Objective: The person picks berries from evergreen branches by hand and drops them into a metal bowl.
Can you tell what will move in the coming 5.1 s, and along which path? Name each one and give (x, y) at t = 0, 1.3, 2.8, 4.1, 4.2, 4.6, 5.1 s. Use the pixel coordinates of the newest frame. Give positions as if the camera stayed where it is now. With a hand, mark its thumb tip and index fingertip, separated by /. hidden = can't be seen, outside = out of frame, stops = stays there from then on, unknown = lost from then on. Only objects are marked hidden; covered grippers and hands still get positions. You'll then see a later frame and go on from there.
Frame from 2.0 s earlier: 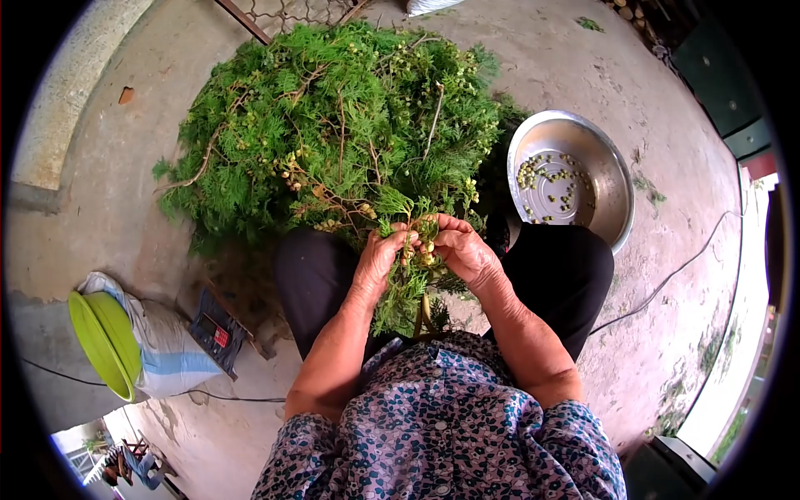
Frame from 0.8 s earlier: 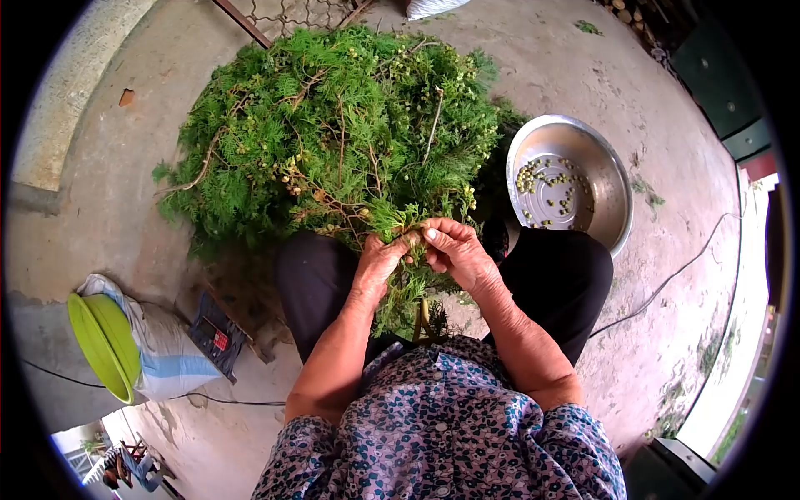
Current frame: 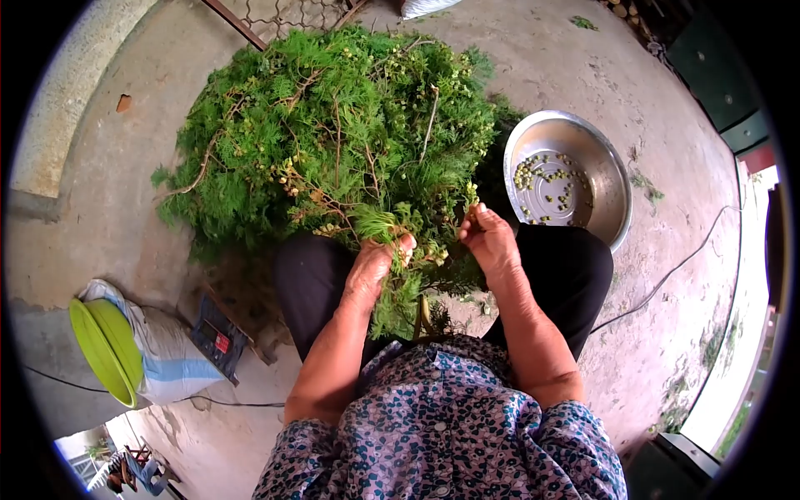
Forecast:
evergreen branch with berries: (400, 260) (403, 260) (406, 259) (375, 233) (373, 237) (365, 227) (363, 222)
left hand: (414, 238)/(409, 240) (410, 245)/(405, 236) (413, 234)/(408, 236) (355, 196)/(354, 194) (340, 180)/(350, 199) (301, 207)/(310, 198) (296, 189)/(300, 184)
right hand: (481, 202)/(473, 208) (427, 234)/(423, 231) (420, 235)/(415, 229) (421, 189)/(405, 166) (411, 193)/(400, 181) (501, 151)/(496, 148) (481, 204)/(469, 198)

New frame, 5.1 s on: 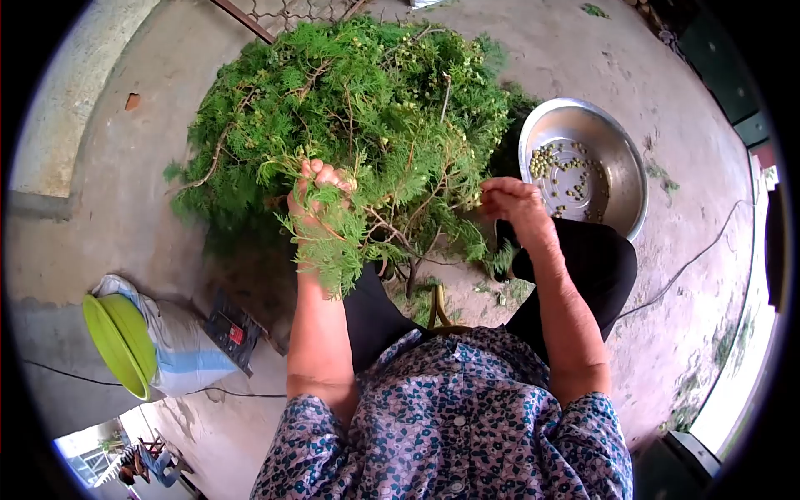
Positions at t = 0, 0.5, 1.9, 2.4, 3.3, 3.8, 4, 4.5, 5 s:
evergreen branch with berries: (375, 210) (379, 206) (378, 220) (382, 229) (389, 230) (400, 225) (405, 222) (390, 226) (384, 229)
left hand: (307, 177)/(310, 173) (302, 172)/(310, 172) (348, 178)/(363, 187) (340, 198)/(361, 195) (334, 205)/(350, 189) (358, 189)/(364, 190) (365, 196)/(374, 180) (346, 199)/(351, 202) (317, 186)/(340, 189)
right hand: (495, 191)/(484, 185) (444, 253)/(432, 223) (419, 228)/(416, 218) (427, 199)/(425, 193) (443, 206)/(440, 203) (457, 192)/(454, 195) (461, 190)/(462, 192) (524, 183)/(520, 188) (558, 190)/(557, 187)

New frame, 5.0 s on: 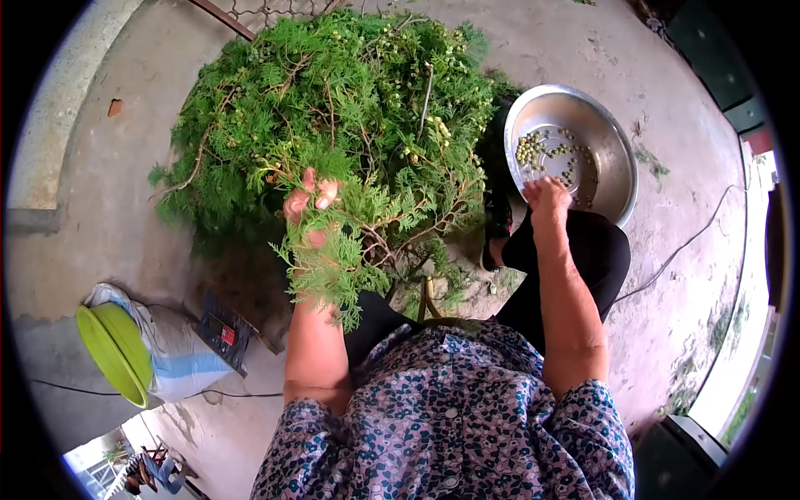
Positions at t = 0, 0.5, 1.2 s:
evergreen branch with berries: (366, 222) (373, 211) (377, 191)
left hand: (297, 183)/(320, 184) (289, 174)/(303, 171) (302, 166)/(320, 159)
right hand: (545, 177)/(543, 174) (431, 255)/(422, 231) (409, 228)/(423, 194)

